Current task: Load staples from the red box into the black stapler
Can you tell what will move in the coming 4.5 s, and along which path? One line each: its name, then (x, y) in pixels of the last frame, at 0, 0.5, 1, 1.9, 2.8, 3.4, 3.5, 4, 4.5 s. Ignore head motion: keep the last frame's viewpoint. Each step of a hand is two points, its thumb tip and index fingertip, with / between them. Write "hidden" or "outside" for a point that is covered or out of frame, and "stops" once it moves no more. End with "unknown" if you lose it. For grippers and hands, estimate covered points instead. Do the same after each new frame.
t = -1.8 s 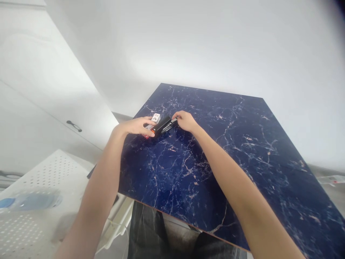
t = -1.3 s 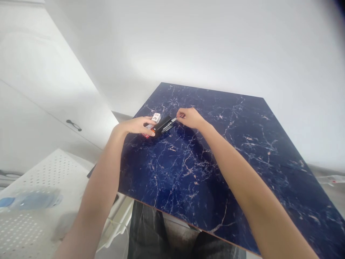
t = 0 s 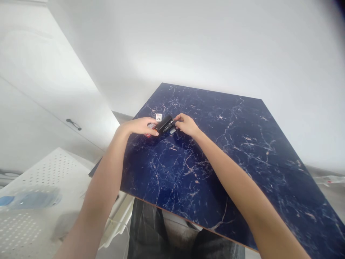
red and white staple box: (151, 126) (151, 124) (184, 143) (172, 129) (172, 129) (172, 129) (172, 129) (172, 129) (177, 131)
left hand: (158, 134)/(162, 130) (153, 128)/(154, 120) (185, 144)/(183, 140) (191, 140)/(192, 135) (213, 170)/(214, 153) (212, 170)/(215, 153) (211, 170)/(214, 154) (171, 109)/(168, 99) (170, 117)/(169, 114)
right hand: (177, 124)/(175, 121) (185, 133)/(181, 130) (208, 153)/(201, 150) (223, 165)/(219, 148) (209, 179)/(211, 149) (211, 174)/(211, 150) (211, 174)/(211, 150) stops

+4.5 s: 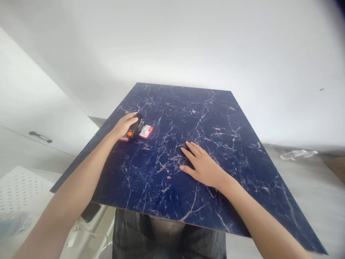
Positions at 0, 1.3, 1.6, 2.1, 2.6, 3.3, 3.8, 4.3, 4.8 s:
black stapler with orange button: (135, 125) (173, 148) (173, 146) stops
red and white staple box: (146, 131) (185, 170) stops
red and white staple box: (125, 138) hidden hidden hidden (148, 148) stops
silver strip of staples: hidden hidden (187, 162) (184, 156) (178, 160) (195, 144) (190, 144) stops
left hand: (139, 118)/(141, 115) (167, 153)/(173, 142) (167, 150)/(171, 140) (174, 156)/(179, 149) (179, 163)/(179, 160) (171, 147)/(175, 143) (170, 148)/(175, 144) (168, 147)/(173, 141) (167, 147)/(170, 140)
right hand: (182, 168)/(180, 148) (200, 151)/(200, 149) (192, 162)/(190, 158) (189, 159)/(188, 161) (183, 160)/(180, 160) (198, 145)/(195, 143) (195, 147)/(192, 145) (196, 148)/(192, 145) (194, 147)/(189, 146)

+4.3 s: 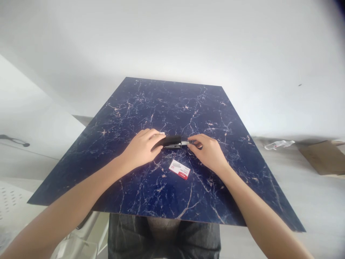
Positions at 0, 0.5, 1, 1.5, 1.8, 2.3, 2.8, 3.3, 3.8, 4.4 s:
silver strip of staples: (184, 142) (183, 143) (185, 140) (179, 149) (176, 154) (180, 146) (183, 142) (183, 142) (186, 142) hidden
left hand: (161, 145)/(166, 138) (160, 145)/(164, 138) (165, 149)/(171, 142) (173, 157)/(175, 154) (172, 157)/(174, 156) (171, 153)/(173, 153) (170, 155)/(173, 156) (171, 156)/(175, 157) (158, 147)/(160, 138) (159, 147)/(162, 138)
right hand: (190, 144)/(186, 141) (188, 144)/(183, 143) (189, 144)/(187, 143) (180, 159)/(175, 163) (180, 155)/(176, 155) (186, 151)/(179, 149) (188, 143)/(182, 143) (187, 143)/(182, 144) (195, 143)/(192, 143) (183, 153)/(185, 155)

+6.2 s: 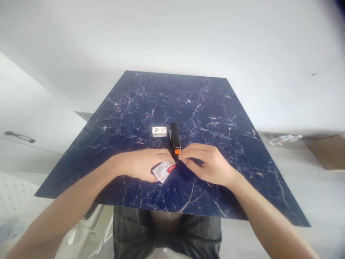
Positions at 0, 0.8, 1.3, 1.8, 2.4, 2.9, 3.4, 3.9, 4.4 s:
black stapler with orange button: (175, 140) (176, 141) (175, 140) (176, 141) (176, 141) (176, 141) (175, 141) (186, 135) (240, 119)
small white staple box: (159, 131) (159, 131) (159, 131) (158, 126) (159, 131) (166, 132) (166, 133) (176, 129) (227, 117)
red and white staple box: (163, 175) (165, 156) (165, 156) (165, 158) (165, 158) (165, 158) (165, 157) (177, 152) (230, 136)
red and white staple box: (163, 169) (165, 149) (165, 148) (165, 148) (165, 148) (165, 148) (166, 148) (177, 143) (228, 128)
left hand: (156, 177)/(178, 167) (167, 161)/(173, 139) (165, 160)/(173, 137) (157, 133)/(160, 126) (161, 135)/(164, 128) (155, 142)/(169, 131) (160, 162)/(168, 127) (174, 155)/(182, 129) (227, 140)/(230, 118)
right hand: (187, 159)/(178, 162) (181, 156)/(177, 142) (179, 156)/(177, 141) (179, 154)/(176, 141) (179, 154)/(176, 141) (179, 155)/(176, 140) (175, 157)/(175, 140) (185, 149)/(185, 133) (235, 128)/(238, 120)

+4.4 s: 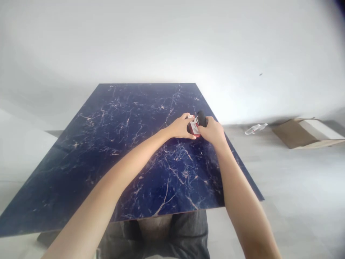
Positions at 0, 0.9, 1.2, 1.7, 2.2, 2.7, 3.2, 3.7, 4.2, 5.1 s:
black stapler with orange button: (202, 119) (216, 121) (216, 121) (216, 121) (216, 121) (216, 121) (216, 121) (199, 118) (185, 116) (90, 132)
small white staple box: (192, 119) (202, 118) (202, 118) (202, 118) (202, 118) (202, 118) (202, 118) (202, 118) (176, 117) (81, 128)
red and white staple box: (196, 135) (206, 133) (206, 133) (206, 133) (206, 133) (206, 133) (206, 133) (191, 133) (178, 133) (55, 152)
red and white staple box: (195, 128) (207, 127) (207, 127) (207, 127) (207, 127) (207, 127) (207, 127) (192, 126) (178, 126) (78, 138)
left hand: (195, 139)/(196, 119) (165, 137)/(167, 126) (148, 158)/(149, 137) (149, 162)/(150, 140) (149, 159)/(150, 141) (149, 159)/(150, 140) (149, 159)/(150, 141) (142, 146)/(146, 140) (131, 136)/(135, 132) (84, 144)/(89, 127)
right hand: (200, 127)/(202, 120) (168, 137)/(165, 123) (146, 169)/(143, 142) (145, 169)/(143, 145) (145, 168)/(145, 145) (145, 168)/(145, 145) (146, 168)/(145, 145) (196, 118)/(208, 106) (180, 121)/(186, 121) (102, 128)/(94, 125)

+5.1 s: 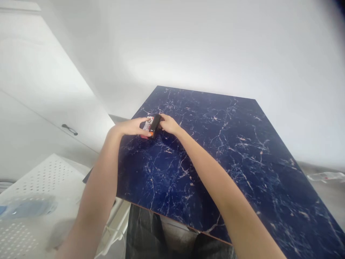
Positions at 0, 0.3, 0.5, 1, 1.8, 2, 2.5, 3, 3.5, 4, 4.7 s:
black stapler with orange button: (155, 125) (159, 126) (161, 125) (163, 126) (161, 126) (159, 123) stops
red and white staple box: (147, 127) (147, 128) (148, 126) hidden hidden hidden hidden (141, 116) (155, 124) (170, 133) (170, 133)
silver strip of staples: hidden hidden hidden hidden (181, 118) (178, 125) (169, 126) stops
left hand: (152, 134)/(154, 120) (151, 133)/(154, 121) (156, 132)/(155, 122) (157, 130)/(155, 128) (156, 130)/(151, 129) (155, 130)/(152, 129) (153, 120)/(150, 121) (146, 117)/(143, 118) (184, 136)/(184, 133) (203, 179)/(207, 155) (202, 178)/(206, 156)
right hand: (162, 123)/(155, 119) (169, 122)/(164, 121) (175, 119)/(168, 118) (177, 123)/(170, 123) (182, 117)/(179, 116) (179, 122)/(178, 118) (178, 127)/(174, 118) (215, 160)/(208, 154) (216, 164)/(206, 158) (204, 183)/(205, 151) (204, 181)/(204, 154)

